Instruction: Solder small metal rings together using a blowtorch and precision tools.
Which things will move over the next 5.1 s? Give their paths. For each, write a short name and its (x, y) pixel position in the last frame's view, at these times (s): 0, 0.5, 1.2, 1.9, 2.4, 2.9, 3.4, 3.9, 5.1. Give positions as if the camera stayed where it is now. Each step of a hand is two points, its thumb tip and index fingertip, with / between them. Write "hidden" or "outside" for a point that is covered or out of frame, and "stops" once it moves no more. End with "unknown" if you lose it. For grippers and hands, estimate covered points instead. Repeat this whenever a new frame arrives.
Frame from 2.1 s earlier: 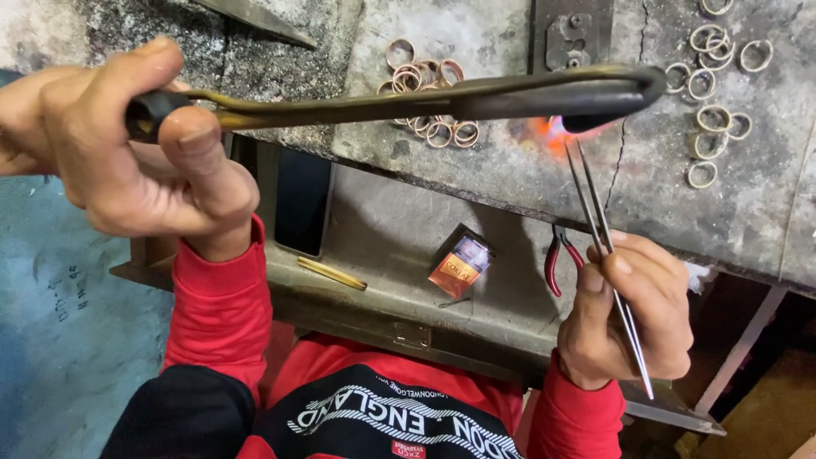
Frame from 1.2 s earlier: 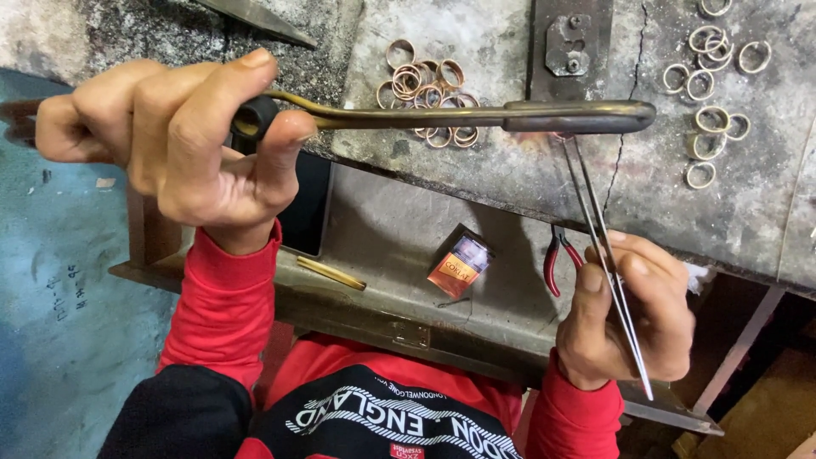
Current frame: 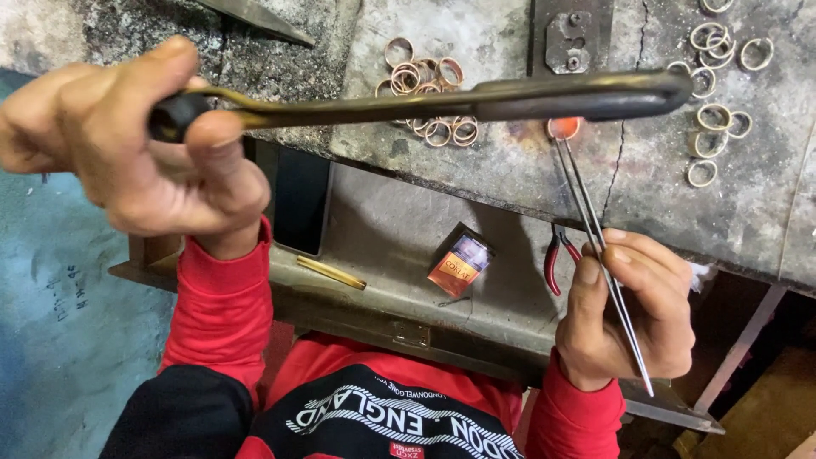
brass gas blowtorch: (344, 111) (337, 113) (336, 97) (340, 102) (328, 101) (277, 79) (331, 100) (343, 99) (343, 111)
long steel tweezers: (604, 265) (604, 265) (605, 264) (607, 266) (612, 266) (639, 276) (628, 258) (628, 253) (625, 250)
left hand: (216, 132)/(180, 59) (161, 132)/(131, 53) (155, 132)/(104, 32) (150, 145)/(93, 35) (167, 145)/(132, 15) (201, 135)/(154, 33) (188, 158)/(170, 68) (216, 145)/(183, 41) (285, 119)/(250, 45)
right hand: (596, 262)/(616, 264) (598, 262)/(616, 264) (600, 260)/(619, 262) (601, 260)/(620, 266) (605, 252)/(620, 257) (632, 272)/(652, 263) (620, 245)/(635, 246) (622, 243)/(637, 244) (615, 241)/(634, 243)

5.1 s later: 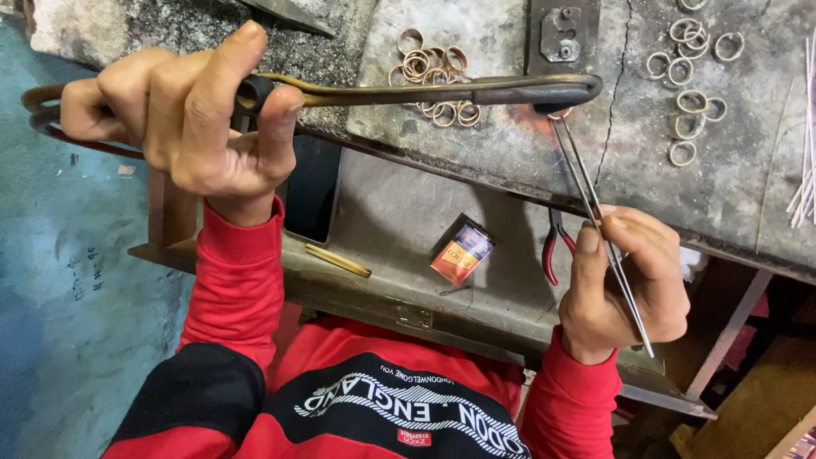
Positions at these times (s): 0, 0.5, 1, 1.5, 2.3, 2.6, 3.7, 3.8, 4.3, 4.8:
brass gas blowtorch: (338, 96) (338, 95) (367, 83) (340, 76) (345, 73) (345, 83) (343, 83) (341, 80) (323, 45) (326, 41)
long steel tweezers: (603, 236) (604, 236) (605, 236) (607, 237) (609, 236) (609, 239) (600, 235) (599, 236) (599, 236) (621, 214)
small metal ring: (557, 108) (557, 108) (557, 108) (557, 108) (557, 108) (557, 108) (557, 108) (557, 108) (560, 105) (544, 98)
left hand: (284, 98)/(256, 34) (279, 97)/(251, 37) (249, 107)/(219, 27) (219, 103)/(189, 25) (207, 107)/(172, 19) (221, 106)/(189, 21) (220, 103)/(191, 17) (216, 102)/(184, 19) (181, 85)/(166, 21) (179, 77)/(167, 25)
right hand: (594, 228)/(612, 230) (597, 229)/(613, 227) (599, 228)/(614, 226) (600, 227)/(617, 225) (601, 234)/(624, 229) (601, 235)/(619, 231) (584, 230)/(599, 231) (585, 233)/(598, 234) (591, 224)/(607, 215) (625, 202)/(634, 201)

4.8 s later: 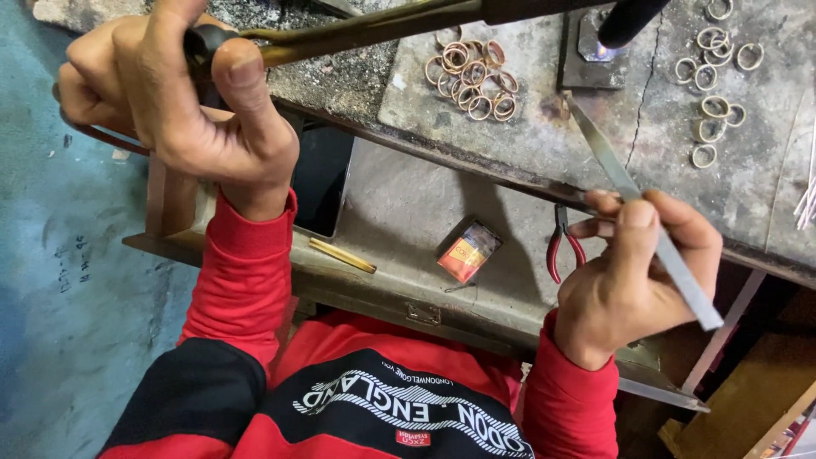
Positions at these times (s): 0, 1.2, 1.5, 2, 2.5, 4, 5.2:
brass gas blowtorch: (376, 28) (398, 55) (398, 68) (393, 77) (392, 61) (391, 81) (390, 81)
long steel tweezers: (641, 214) (612, 243) (614, 241) (613, 240) (627, 240) stops
small metal ring: (569, 99) (587, 107) stops
left hand: (233, 55)/(210, 2) (268, 77)/(236, 1) (281, 85)/(247, 1) (275, 86)/(246, 2) (268, 78)/(235, 3) (270, 97)/(228, 3) (275, 91)/(235, 6)
right hand: (647, 202)/(655, 202) (606, 236)/(624, 241) (607, 230)/(626, 236) (607, 233)/(627, 236) (620, 230)/(639, 232) stops

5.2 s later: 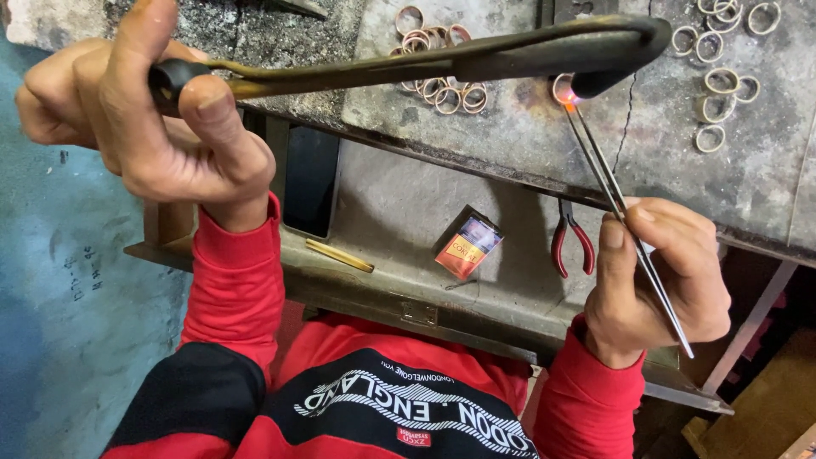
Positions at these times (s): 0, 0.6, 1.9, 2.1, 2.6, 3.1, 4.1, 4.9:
left hand: (208, 96)/(167, 8) (195, 101)/(158, 9) (193, 110)/(140, 13) (188, 109)/(145, 10) (203, 108)/(153, 10) (199, 112)/(151, 13) (201, 114)/(147, 14) (201, 105)/(157, 9)

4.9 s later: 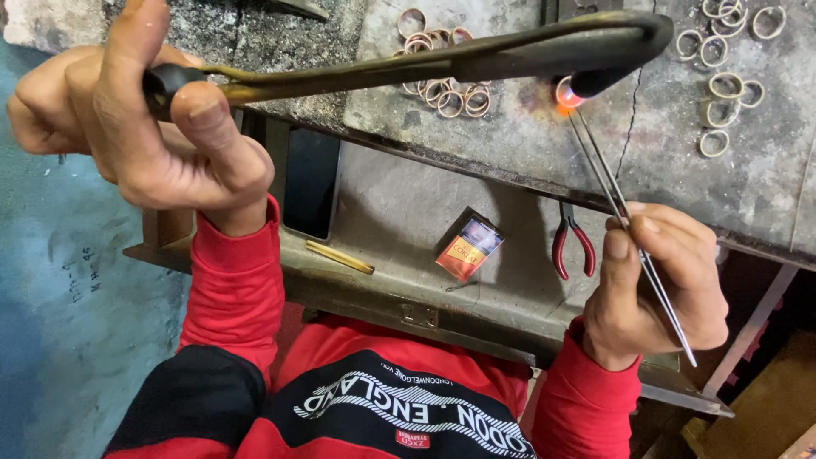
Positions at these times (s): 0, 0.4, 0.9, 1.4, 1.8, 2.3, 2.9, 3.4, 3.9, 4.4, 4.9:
brass gas blowtorch: (342, 77) (342, 77) (344, 76) (301, 44) (250, 22) (287, 37) (351, 89) (365, 88) stops
long steel tweezers: (631, 236) (632, 235) (631, 235) (641, 239) outside (809, 281) (681, 255) (681, 251) stops
left hand: (200, 106)/(156, 8) (196, 110)/(155, 14) (196, 110)/(151, 12) (178, 89)/(82, 8) (137, 87)/(170, 103) (127, 100)/(92, 8) (213, 121)/(164, 3) (219, 117)/outside (206, 119)/(157, 7) (217, 114)/(162, 5) (214, 121)/(161, 10)
right hand: (623, 233)/(642, 228) (624, 227)/(638, 227) (623, 227)/(637, 227) (637, 243)/(669, 235) outside (813, 249)/outside (687, 240)/(694, 250) (687, 238)/(698, 248) (683, 235)/(696, 249) stops

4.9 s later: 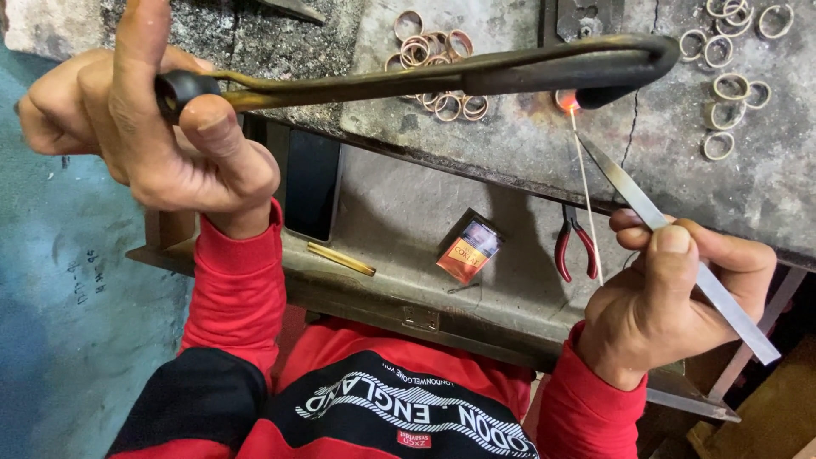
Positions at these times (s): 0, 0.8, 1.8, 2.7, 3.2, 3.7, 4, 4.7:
brass gas blowtorch: (351, 87) (350, 89) (329, 51) (327, 50) (361, 80) (347, 73) (345, 79) (329, 68)
long steel tweezers: (676, 246) (680, 242) (667, 274) (702, 212) (720, 244) (680, 251) (659, 242) (714, 254)
small metal ring: (570, 97) (570, 97) (570, 97) (570, 89) (600, 108) (596, 107) (579, 100) (570, 93)
thin solder rod: (587, 196) (591, 194) (660, 158) stops
left hand: (201, 119)/(147, 8) (199, 121)/(145, 5) (170, 108)/(116, 7) (163, 99)/(115, 6) (225, 113)/(189, 16) (202, 115)/(155, 18) (193, 116)/(157, 17) (185, 114)/(141, 14)
right hand: (678, 230)/(694, 245) (688, 231)/(698, 242) (650, 245)/(678, 248) (688, 184)/(700, 192) (719, 220)/(732, 227) (659, 216)/(688, 215) (640, 201)/(662, 199) (711, 226)/(738, 225)

